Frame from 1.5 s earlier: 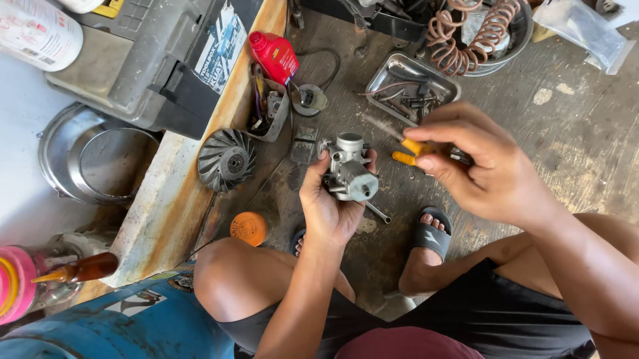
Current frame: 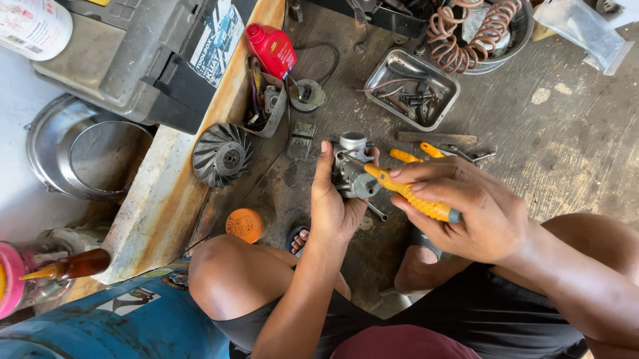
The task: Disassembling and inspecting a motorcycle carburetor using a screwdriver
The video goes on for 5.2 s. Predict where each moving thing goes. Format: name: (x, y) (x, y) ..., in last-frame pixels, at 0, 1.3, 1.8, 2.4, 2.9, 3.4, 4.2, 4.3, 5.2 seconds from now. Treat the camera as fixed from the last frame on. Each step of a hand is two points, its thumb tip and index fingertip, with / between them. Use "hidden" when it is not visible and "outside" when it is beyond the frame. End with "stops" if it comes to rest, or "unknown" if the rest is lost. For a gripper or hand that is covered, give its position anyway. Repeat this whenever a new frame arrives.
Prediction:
silver carburetor body: (351, 165) (355, 166) (356, 167) (343, 160) (351, 161) (346, 155) (350, 160) (352, 162) (363, 171)
yellow screwdriver with grey end cap: (404, 190) (407, 193) (405, 195) (416, 192) (479, 153) (402, 157) (417, 158) (432, 151) (447, 150)
small carburetor screw: hidden hidden hidden hidden hidden hidden (384, 170) (399, 168) (405, 158)
round metal carburetor top cap: (365, 185) (368, 190) (368, 192) (358, 182) (380, 186) (383, 183) (386, 179) (388, 185) (377, 206)
left hand: (322, 147)/(350, 143) (327, 147)/(353, 144) (327, 147)/(354, 145) (313, 145)/(335, 141) (312, 146)/(350, 136) (320, 159)/(319, 142) (318, 159)/(318, 145) (313, 160)/(320, 144) (323, 152)/(374, 142)
right hand: (395, 201)/(424, 185) (404, 206)/(431, 201) (406, 205)/(428, 209) (420, 206)/(448, 222) (472, 147)/(539, 140) (374, 184)/(363, 164) (394, 169)/(389, 165) (404, 167)/(398, 165) (413, 171)/(422, 158)

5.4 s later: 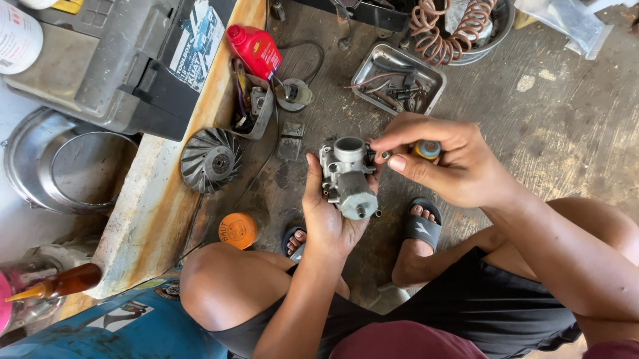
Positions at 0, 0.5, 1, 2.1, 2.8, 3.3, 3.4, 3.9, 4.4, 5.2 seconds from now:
silver carburetor body: (346, 172) (349, 168) (350, 174) (306, 155) (324, 154) (329, 162) (325, 159) (322, 159) (323, 162) (333, 167)
yellow screwdriver with grey end cap: (426, 152) (415, 161) (415, 174) (398, 166) (430, 70) (433, 111) (420, 111) (393, 128) (369, 143) (369, 143)
small carburetor screw: (384, 156) (377, 164) (379, 179) (360, 168) hidden hidden hidden hidden hidden hidden
round metal carburetor top cap: (359, 205) (356, 203) (350, 216) (331, 166) (341, 170) (345, 179) (341, 173) (348, 165) (349, 160) hidden
left hand: (307, 156)/(354, 143) (311, 154)/(358, 149) (317, 151)/(355, 150) (275, 142)/(296, 135) (302, 153)/(324, 137) (303, 151)/(330, 137) (300, 151)/(321, 140) (299, 150)/(304, 149) (295, 152)/(301, 157) (313, 167)/(333, 169)
right hand: (391, 168)/(377, 151) (387, 171)/(377, 161) (387, 185)/(376, 175) (367, 164)/(369, 160) (448, 40)/(463, 48) (446, 89)/(465, 82) (419, 101)/(434, 95) (373, 158)/(370, 147) (359, 103)/(367, 124) (332, 174)/(349, 170)

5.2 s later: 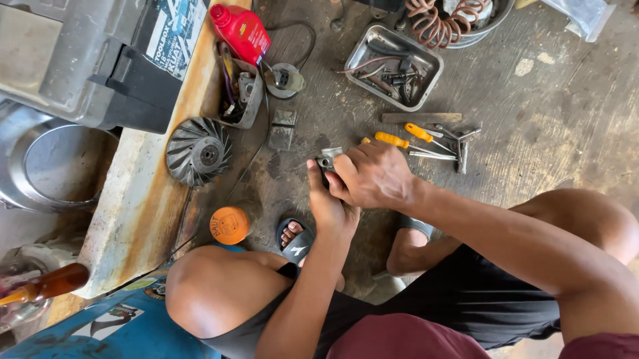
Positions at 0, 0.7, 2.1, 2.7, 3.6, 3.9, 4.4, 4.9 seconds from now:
silver carburetor body: (329, 165) (327, 166) (325, 166) (356, 170) (345, 154) (323, 164) stops
left hand: (309, 164)/(330, 166) (304, 160)/(322, 160) (293, 162)/(316, 153) (322, 146)/(364, 166) (318, 153)/(320, 150) (292, 163)/(296, 158) (300, 161)/(308, 145) (298, 163)/(304, 144)
right hand: (330, 174)/(347, 169) (339, 185)/(344, 163) (343, 189)/(342, 150) (366, 146)/(396, 147) (376, 142)/(370, 119) (334, 178)/(336, 142) (345, 183)/(354, 162) (341, 181)/(359, 159)

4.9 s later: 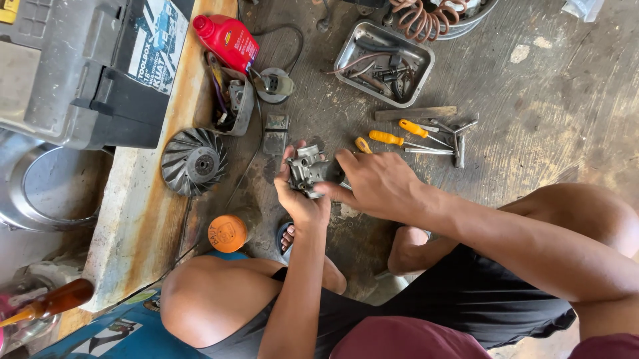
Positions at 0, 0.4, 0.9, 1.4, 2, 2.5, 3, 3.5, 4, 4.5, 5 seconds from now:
right hand: (326, 183)/(344, 159) (330, 185)/(329, 157) (328, 186)/(334, 162) (330, 182)/(341, 159) (333, 185)/(318, 154) (327, 192)/(320, 146) (327, 181)/(328, 140) (333, 184)/(321, 148) (326, 189)/(317, 152) (334, 180)/(315, 154) (340, 176)/(322, 153)

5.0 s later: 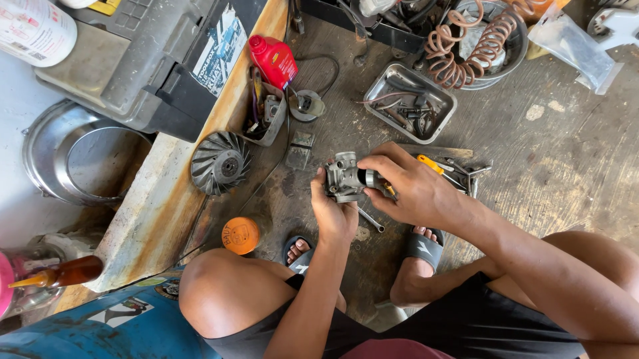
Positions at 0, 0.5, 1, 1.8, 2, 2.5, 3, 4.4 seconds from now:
silver carburetor body: (344, 177) (342, 177) (338, 181) (354, 173) (355, 172) (363, 166) stops
round metal carburetor top cap: (372, 178) (377, 170) (398, 175) (364, 187) (361, 191) (395, 179) (429, 173) (451, 154)
left hand: (319, 170)/(328, 164) (316, 170)/(327, 164) (309, 168)/(330, 145) (324, 169)/(330, 158) (325, 169)/(332, 160) (330, 170)/(338, 153) (353, 190)/(341, 144) (330, 176)/(348, 162)
right hand: (373, 189)/(361, 164) (374, 189)/(364, 182) (390, 186)/(378, 180) (375, 189)/(391, 189) (375, 186)/(388, 187) (386, 181)/(392, 178) (403, 172)/(402, 175) (405, 157)/(392, 139)

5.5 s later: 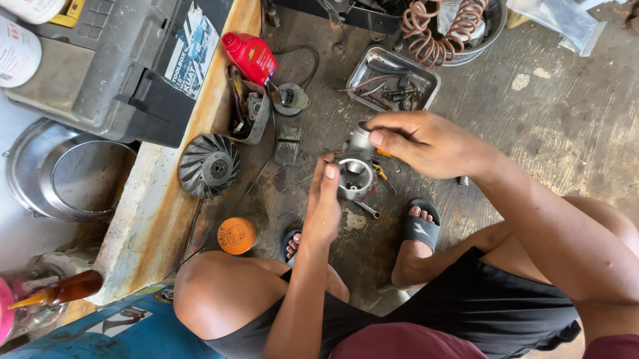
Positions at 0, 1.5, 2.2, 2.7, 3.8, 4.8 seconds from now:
silver carburetor body: (355, 166) (323, 145) (328, 147) (332, 147) (334, 161) (351, 168)
long yellow-handled screwdriver: hidden (405, 149) (403, 150) (412, 151) (415, 159) (449, 201)
left hand: (330, 163)/(352, 155) (292, 152)/(311, 136) (291, 146)/(318, 142) (295, 145)/(324, 140) (298, 157)/(330, 150) (318, 159)/(351, 154)
right hand: (379, 138)/(359, 141) (368, 189)/(381, 177) (401, 147)/(410, 141) (408, 142)/(413, 146) (416, 175)/(464, 143) (463, 210)/(460, 194)

